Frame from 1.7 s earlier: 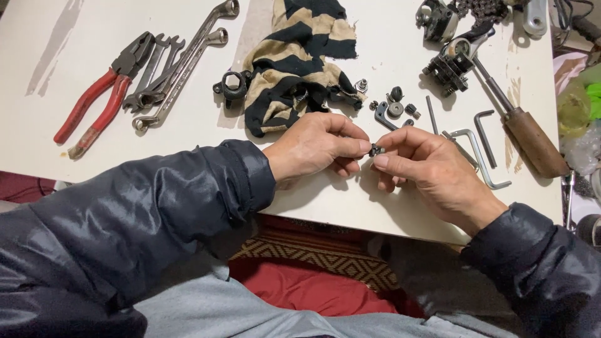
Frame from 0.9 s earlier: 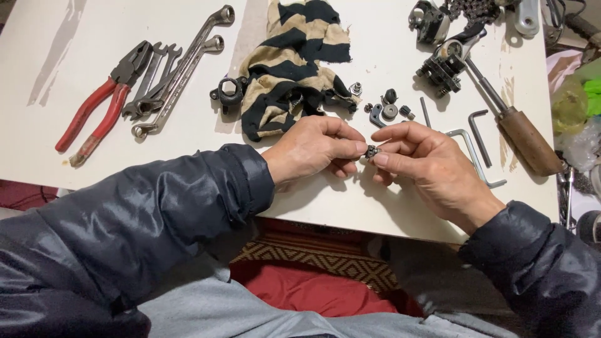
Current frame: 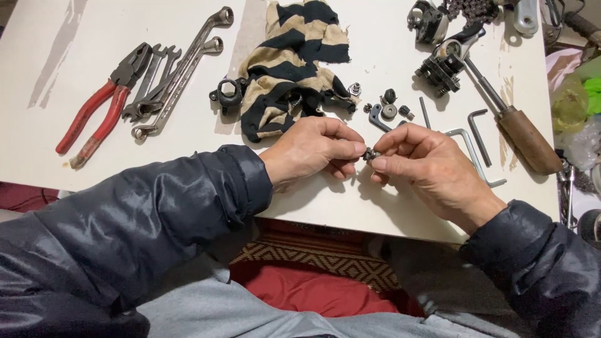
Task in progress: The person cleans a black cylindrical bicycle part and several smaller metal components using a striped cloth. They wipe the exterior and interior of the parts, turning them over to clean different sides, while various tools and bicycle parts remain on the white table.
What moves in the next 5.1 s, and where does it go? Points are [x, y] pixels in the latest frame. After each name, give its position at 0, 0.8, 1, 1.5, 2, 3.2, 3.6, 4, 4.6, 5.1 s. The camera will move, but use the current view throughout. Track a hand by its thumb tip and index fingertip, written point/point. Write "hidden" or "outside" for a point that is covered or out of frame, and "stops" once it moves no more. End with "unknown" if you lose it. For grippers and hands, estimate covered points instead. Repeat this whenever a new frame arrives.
black and beige striped cloth: [292, 69] [292, 69] [292, 69] [292, 69] [292, 69] [301, 35] [288, 93] [297, 102] [300, 110] [326, 107]
small black metal lever arm: [367, 154] [357, 143] [344, 128] [325, 125] [322, 142] [239, 94] [257, 73] [263, 75] [274, 81] [285, 85]
small metal bolt: [375, 153] [365, 160] [353, 157] [326, 149] hidden hidden hidden hidden hidden hidden
left hand: [362, 148]/[360, 145] [354, 141]/[354, 139] [341, 127]/[342, 126] [321, 122]/[323, 122] [316, 146]/[320, 139] [236, 96]/[236, 83] [252, 73]/[250, 73] [277, 67]/[289, 71] [290, 93]/[291, 91] [290, 107]/[292, 78]
right hand: [376, 166]/[378, 151] [370, 164]/[368, 152] [352, 163]/[353, 146] [325, 150]/[325, 145] [354, 114]/[353, 109] [339, 0]/outside [294, 65]/[287, 60] [294, 78]/[291, 73] [320, 84]/[305, 73] [354, 56]/[340, 66]

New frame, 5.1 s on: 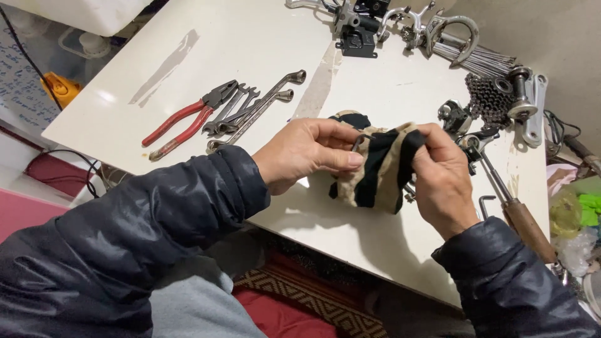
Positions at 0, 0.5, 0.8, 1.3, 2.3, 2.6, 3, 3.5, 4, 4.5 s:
black and beige striped cloth: [376, 165] [367, 174] [367, 175] [368, 176] [372, 177] [365, 180] [367, 189] [366, 189] [371, 199] [381, 191]
small black metal lever arm: [358, 143] [367, 153] [366, 154] [366, 155] [362, 152] [365, 154] [371, 162] [366, 162] [372, 157] [379, 151]
left hand: [362, 160]/[361, 138] [373, 173]/[369, 146] [382, 176]/[378, 147] [374, 174]/[369, 147] [369, 169]/[368, 142] [366, 168]/[369, 142] [372, 172]/[373, 155] [364, 171]/[368, 160] [378, 187]/[373, 178] [376, 167]/[374, 159]
right hand: [412, 134]/[400, 139] [379, 138]/[369, 135] [381, 142]/[376, 150] [396, 143]/[400, 137] [402, 136]/[395, 135] [386, 145]/[371, 149] [387, 153]/[383, 151] [380, 158]/[373, 163] [388, 169]/[383, 178] [417, 143]/[403, 148]

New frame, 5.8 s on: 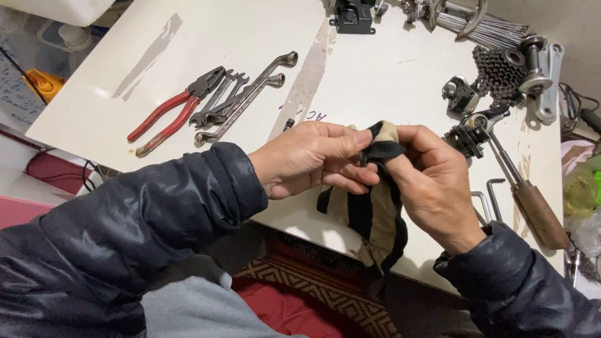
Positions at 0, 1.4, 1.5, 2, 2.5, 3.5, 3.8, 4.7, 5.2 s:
small black metal lever arm: [362, 157] [367, 161] [364, 159] [367, 163] [369, 167] [365, 167] hidden hidden [368, 142]
left hand: [368, 137]/[377, 155] [375, 137]/[366, 170] [371, 133]/[365, 168] [377, 145]/[367, 176] [381, 141]/[368, 173] [376, 139]/[363, 173] [385, 147]/[373, 180] [385, 154]/[372, 178] [371, 149]/[374, 141]
right hand: [381, 146]/[379, 140] [413, 142]/[411, 138] [416, 148]/[407, 142] [370, 169]/[372, 174] [399, 156]/[401, 150] [394, 159]/[399, 151] [379, 183]/[366, 161] [379, 178]/[373, 170] [403, 162]/[399, 153]

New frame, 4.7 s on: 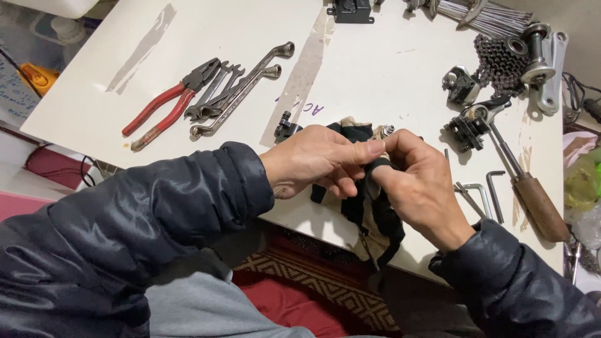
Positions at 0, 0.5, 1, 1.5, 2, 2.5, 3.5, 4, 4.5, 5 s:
black and beige striped cloth: [368, 199] [375, 189] [372, 194] [378, 195] [378, 196] [376, 200] [378, 197] [379, 203] [384, 198] [392, 198]
small black metal lever arm: hidden [367, 134] [373, 144] [378, 154] [376, 163] [376, 162] [376, 160] [374, 166] [379, 151] [385, 156]
left hand: [384, 146]/[371, 171] [370, 142]/[373, 133] [379, 171]/[390, 141] [367, 159]/[378, 150] [367, 161]/[377, 154] [368, 172]/[374, 169] [369, 167]/[378, 141] [364, 171]/[385, 144] [366, 160]/[377, 128] [381, 167]/[381, 154]
right hand: [379, 171]/[373, 163] [403, 155]/[399, 146] [389, 158]/[383, 151] [401, 153]/[396, 150] [395, 159]/[392, 148] [377, 179]/[390, 180] [393, 160]/[383, 147] [393, 156]/[383, 149] [390, 163]/[389, 147] [405, 159]/[402, 155]

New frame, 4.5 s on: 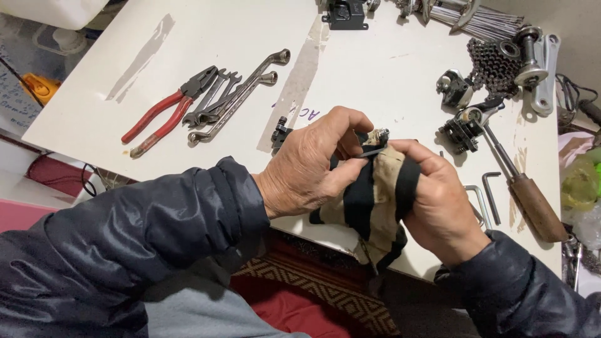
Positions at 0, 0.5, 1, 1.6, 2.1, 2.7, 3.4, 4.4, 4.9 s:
left hand: [358, 161]/[367, 130] [372, 168]/[372, 155] [369, 160]/[366, 162] [370, 155]/[363, 156] [367, 158]/[359, 158] [368, 163]/[361, 165] [369, 162]/[357, 164] [375, 155]/[378, 147] [370, 143]/[374, 137]
right hand: [383, 164]/[382, 149] [397, 160]/[394, 156] [390, 166]/[391, 163] [401, 148]/[404, 152] [408, 163]/[400, 141] [403, 159]/[407, 149] [384, 158]/[402, 146] [407, 147]/[408, 133] [396, 145]/[396, 130]

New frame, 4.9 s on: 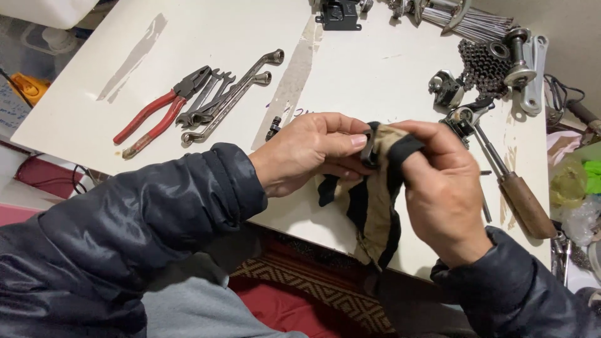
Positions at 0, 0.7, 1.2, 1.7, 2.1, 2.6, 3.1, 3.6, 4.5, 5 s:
small black metal lever arm: [368, 150] [377, 154] [370, 160] [375, 169] [376, 165] [377, 161] [378, 160] [375, 155] [364, 169] [374, 156]
left hand: [365, 143]/[369, 137] [367, 160]/[386, 137] [366, 153]/[380, 144] [372, 168]/[387, 156] [373, 162]/[384, 155] [372, 164]/[380, 153] [369, 167]/[386, 151] [368, 161]/[374, 150] [363, 165]/[373, 158] [360, 160]/[373, 151]
right hand: [391, 145]/[391, 130] [402, 140]/[415, 130] [384, 150]/[382, 135] [395, 143]/[396, 143] [383, 156]/[389, 140] [396, 148]/[400, 141] [397, 144]/[405, 137] [403, 146]/[407, 134] [372, 163]/[375, 149] [402, 139]/[394, 133]

